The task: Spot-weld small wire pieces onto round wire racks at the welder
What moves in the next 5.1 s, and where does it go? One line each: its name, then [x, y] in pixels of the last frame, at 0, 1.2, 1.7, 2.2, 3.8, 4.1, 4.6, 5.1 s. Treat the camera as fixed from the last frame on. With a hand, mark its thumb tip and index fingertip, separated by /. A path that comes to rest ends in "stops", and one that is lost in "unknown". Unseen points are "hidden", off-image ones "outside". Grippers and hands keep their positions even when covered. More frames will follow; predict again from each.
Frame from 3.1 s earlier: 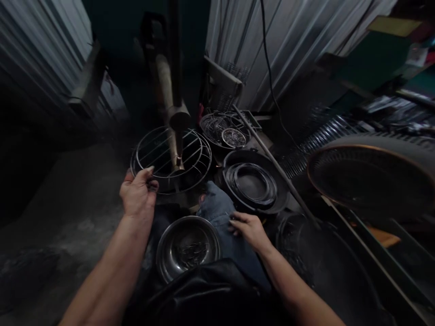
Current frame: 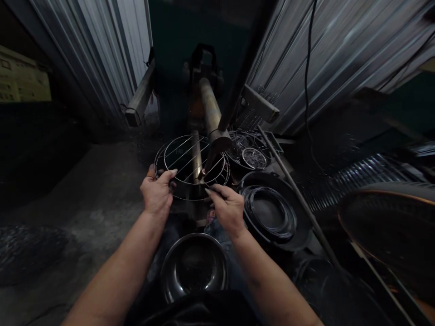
left hand: [177, 169]/[164, 167] [174, 164]/[162, 164] [177, 162]/[166, 161] [171, 158]/[160, 156] [176, 166]/[165, 164] stops
right hand: [209, 191]/[206, 190] [203, 181]/[203, 184] [204, 178]/[203, 181] [200, 271]/[197, 270] [204, 185]/[203, 186] [204, 180]/[203, 182] [207, 182]/[206, 182] [200, 274]/[197, 273]

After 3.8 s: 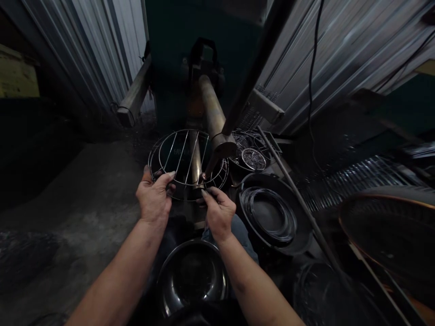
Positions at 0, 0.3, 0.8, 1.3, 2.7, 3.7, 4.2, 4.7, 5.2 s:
short wire piece: hidden hidden hidden hidden [202, 193] [201, 190] [204, 188] [204, 184] [202, 190]
right hand: [204, 191]/[203, 192] [204, 186]/[203, 188] [208, 188]/[206, 188] [199, 285]/[196, 283] [203, 195]/[200, 192] [202, 191]/[200, 190] [205, 189]/[203, 189] [205, 185]/[203, 185] [204, 193]/[202, 189]

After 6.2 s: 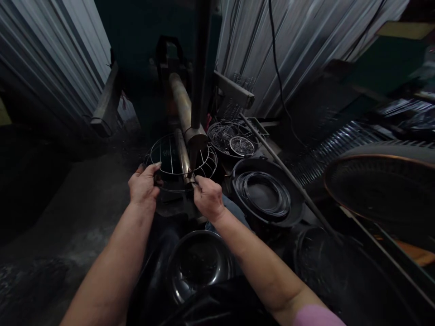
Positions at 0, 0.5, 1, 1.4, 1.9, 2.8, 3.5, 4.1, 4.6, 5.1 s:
round wire rack: [181, 162] [178, 163] [172, 166] [168, 168] [173, 174] [170, 166] [175, 163] [178, 164] [176, 164] [173, 166]
short wire piece: hidden hidden hidden hidden [200, 198] [192, 183] [191, 177] hidden hidden hidden
right hand: [198, 185]/[191, 182] [199, 184]/[192, 183] [199, 265]/[196, 264] [205, 268]/[200, 266] [201, 203]/[197, 203] [194, 186]/[193, 186] [193, 178]/[192, 178] [197, 227]/[192, 226] [208, 269]/[201, 271] [191, 187]/[187, 183]

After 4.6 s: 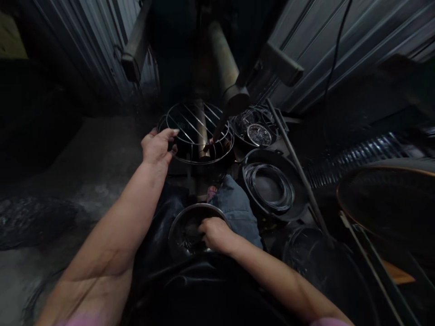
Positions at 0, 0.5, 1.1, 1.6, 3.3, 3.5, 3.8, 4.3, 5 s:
round wire rack: [196, 131] [194, 132] [195, 130] [196, 127] hidden [190, 133] [186, 134] [190, 138] [192, 137]
left hand: [177, 130]/[164, 130] [179, 137]/[166, 136] [184, 137]/[169, 135] [184, 132]/[170, 133] unknown
right hand: [206, 236]/[199, 236] [209, 156]/[205, 152] [210, 157]/[208, 157] [211, 153]/[209, 154] [204, 192]/[198, 191] [204, 231]/[199, 230] [206, 241]/[203, 239] [254, 214]/[250, 218] [259, 211]/[254, 213]

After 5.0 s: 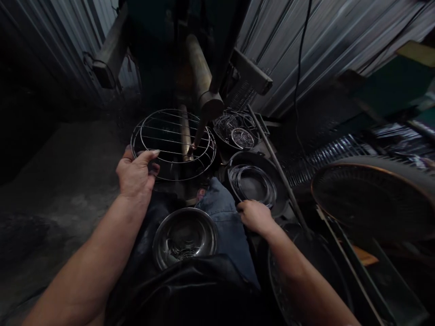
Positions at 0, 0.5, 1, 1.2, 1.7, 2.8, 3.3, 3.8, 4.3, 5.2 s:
round wire rack: [173, 144] [175, 144] [178, 142] [176, 141] [175, 139] [179, 136] [180, 136] [178, 138] [175, 141] [174, 139]
short wire piece: hidden hidden [204, 170] [190, 169] [192, 160] [193, 155] hidden hidden hidden hidden
left hand: [158, 151]/[141, 153] [160, 151]/[143, 152] [164, 150]/[149, 150] [162, 150]/[147, 149] [161, 146]/[148, 145] [164, 139]/[151, 139] [163, 135]/[148, 134] unknown
right hand: [244, 212]/[240, 215] [243, 206]/[239, 206] [211, 175]/[205, 174] [191, 169]/[187, 169] [192, 161]/[192, 163] [194, 156]/[194, 157] [192, 181]/[189, 178] [188, 250]/[186, 247] [189, 253]/[187, 248] [209, 215]/[208, 214]

